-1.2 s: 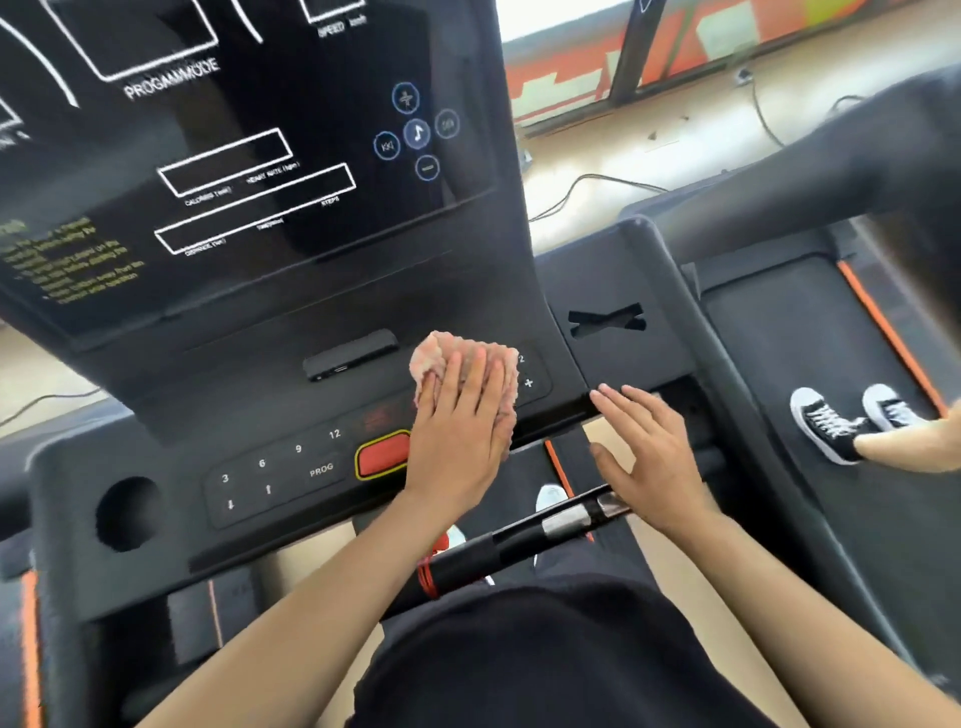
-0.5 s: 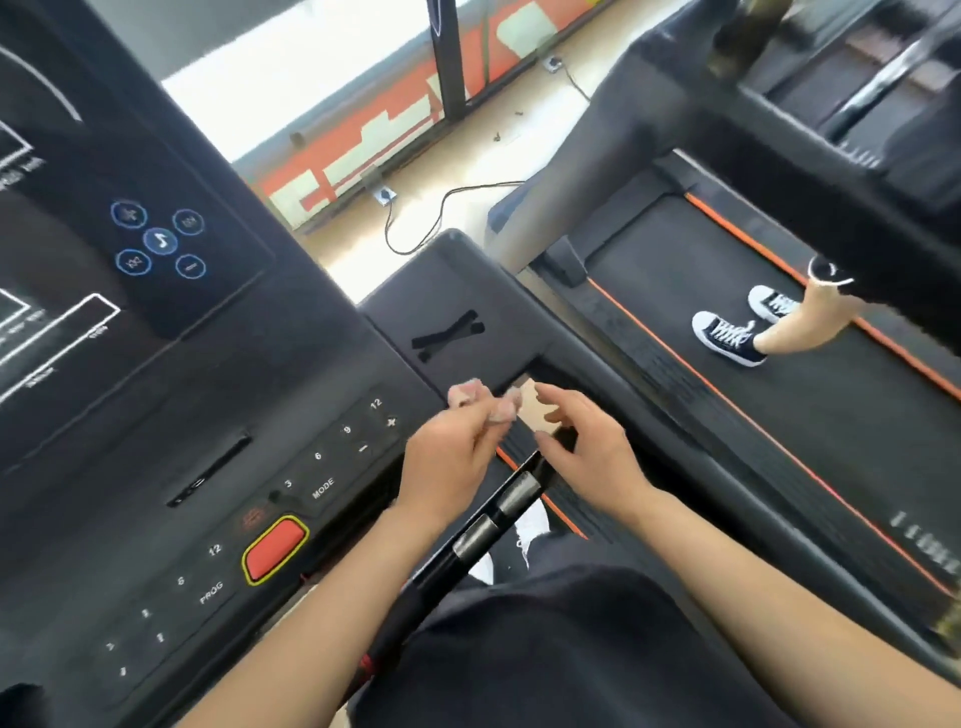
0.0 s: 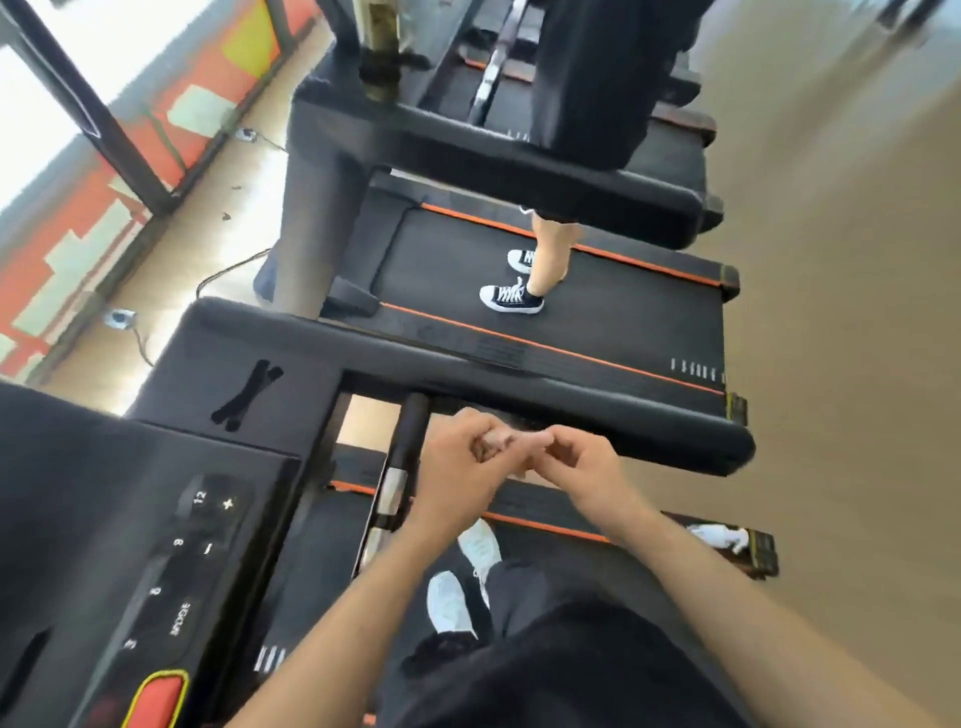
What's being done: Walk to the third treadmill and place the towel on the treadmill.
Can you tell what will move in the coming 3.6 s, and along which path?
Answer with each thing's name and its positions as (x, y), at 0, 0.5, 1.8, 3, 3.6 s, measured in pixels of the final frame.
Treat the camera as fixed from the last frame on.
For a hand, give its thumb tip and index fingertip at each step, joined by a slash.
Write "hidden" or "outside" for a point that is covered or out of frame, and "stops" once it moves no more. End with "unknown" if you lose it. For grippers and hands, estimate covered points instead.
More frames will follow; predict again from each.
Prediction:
small pink towel: (506, 443) (730, 559) outside outside (909, 505)
left hand: (540, 437)/(519, 448) (713, 525)/(732, 532) outside outside (888, 519)/(890, 518)
right hand: (525, 453)/(525, 462) (757, 543)/(757, 553) outside outside (926, 480)/(920, 481)

